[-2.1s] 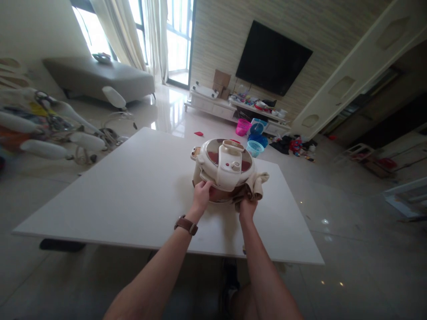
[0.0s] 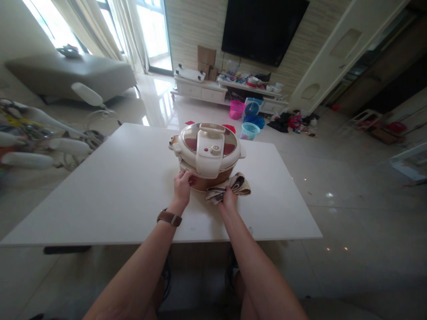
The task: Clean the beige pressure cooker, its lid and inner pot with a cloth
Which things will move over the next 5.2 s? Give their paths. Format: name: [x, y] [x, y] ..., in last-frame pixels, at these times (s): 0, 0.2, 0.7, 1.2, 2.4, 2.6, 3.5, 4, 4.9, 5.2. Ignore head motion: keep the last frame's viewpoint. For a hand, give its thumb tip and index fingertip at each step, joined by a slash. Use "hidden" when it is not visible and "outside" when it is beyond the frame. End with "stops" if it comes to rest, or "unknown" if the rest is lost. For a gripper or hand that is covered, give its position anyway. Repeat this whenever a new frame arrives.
beige pressure cooker with lid: [209, 155] [208, 155] [208, 156] [208, 155] [206, 155] [205, 155] [183, 165] [188, 161] [216, 162] [216, 162]
beige cloth with brown pattern: [229, 188] [232, 185] [238, 179] [234, 183] [234, 183] [237, 183] [242, 180] [226, 189] [239, 195] [245, 193]
left hand: [192, 171]/[192, 176] [193, 171]/[193, 176] [193, 171]/[193, 176] [193, 171]/[193, 177] [214, 173]/[217, 181] [212, 174]/[214, 183] [139, 171]/[145, 173] [144, 160]/[155, 162] [192, 177]/[189, 169] [190, 175]/[186, 169]
right hand: [225, 186]/[227, 183] [228, 184]/[229, 181] [230, 180]/[232, 178] [228, 183]/[231, 180] [228, 183]/[230, 180] [233, 182]/[235, 180] [240, 178]/[243, 177] [226, 184]/[227, 179] [239, 191]/[242, 185] [244, 188]/[250, 182]

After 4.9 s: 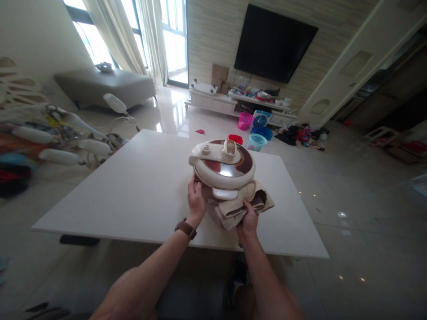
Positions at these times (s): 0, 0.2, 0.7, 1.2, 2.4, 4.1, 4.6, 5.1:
beige cloth with brown pattern: [244, 204] [249, 202] [215, 191] [173, 178] [189, 163] hidden hidden [189, 172]
left hand: [200, 183]/[197, 175] [198, 181]/[195, 175] [216, 200]/[224, 208] [156, 174]/[157, 171] [198, 171]/[191, 164] unknown
right hand: [244, 199]/[246, 195] [249, 197]/[255, 192] unknown

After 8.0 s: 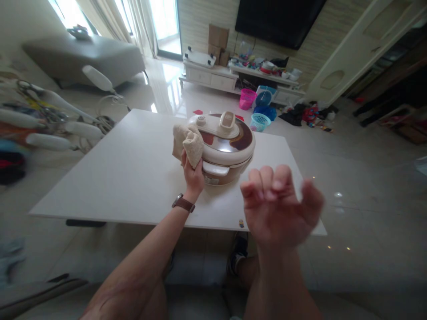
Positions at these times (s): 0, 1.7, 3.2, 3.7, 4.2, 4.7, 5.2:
beige cloth with brown pattern: [188, 144] [185, 140] [189, 173] [222, 189] [297, 159] [229, 150] [222, 154]
left hand: [200, 158]/[192, 145] [196, 154]/[192, 140] [165, 155]/[182, 150] unknown
right hand: [302, 173]/[282, 199] [243, 173]/[242, 183] [240, 172]/[232, 183] [229, 191]/[225, 181] [284, 163]/[294, 156] [232, 161]/[230, 144] [223, 166]/[221, 151]

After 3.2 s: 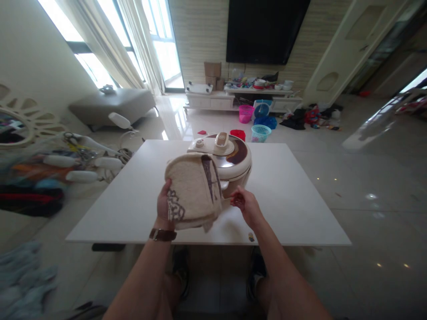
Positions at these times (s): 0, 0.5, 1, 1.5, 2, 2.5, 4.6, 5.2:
beige pressure cooker with lid: [228, 160] [228, 160] [228, 160] [216, 164] [218, 162] [218, 164] [220, 159] [219, 162]
beige cloth with brown pattern: [193, 190] [222, 202] [289, 165] [226, 165] [221, 169] [253, 165] [223, 180] [245, 193]
right hand: [238, 184]/[233, 195] [229, 203]/[226, 194] [276, 171]/[287, 163] [230, 175]/[226, 160] [223, 180]/[219, 167] [248, 177]/[247, 174] [225, 193]/[224, 179] [238, 191]/[240, 191]

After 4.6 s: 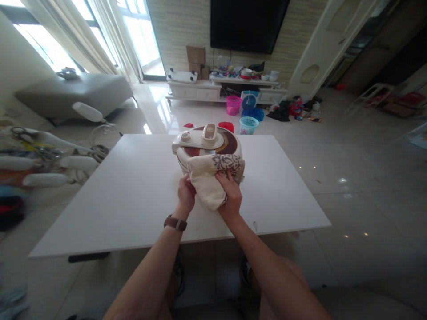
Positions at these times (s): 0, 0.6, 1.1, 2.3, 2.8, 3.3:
beige cloth with brown pattern: [213, 176] [236, 186] hidden [224, 193] [219, 199] hidden
left hand: [189, 171]/[195, 179] [198, 176]/[197, 183] stops
right hand: [217, 189]/[215, 175] [229, 185]/[231, 185] unknown

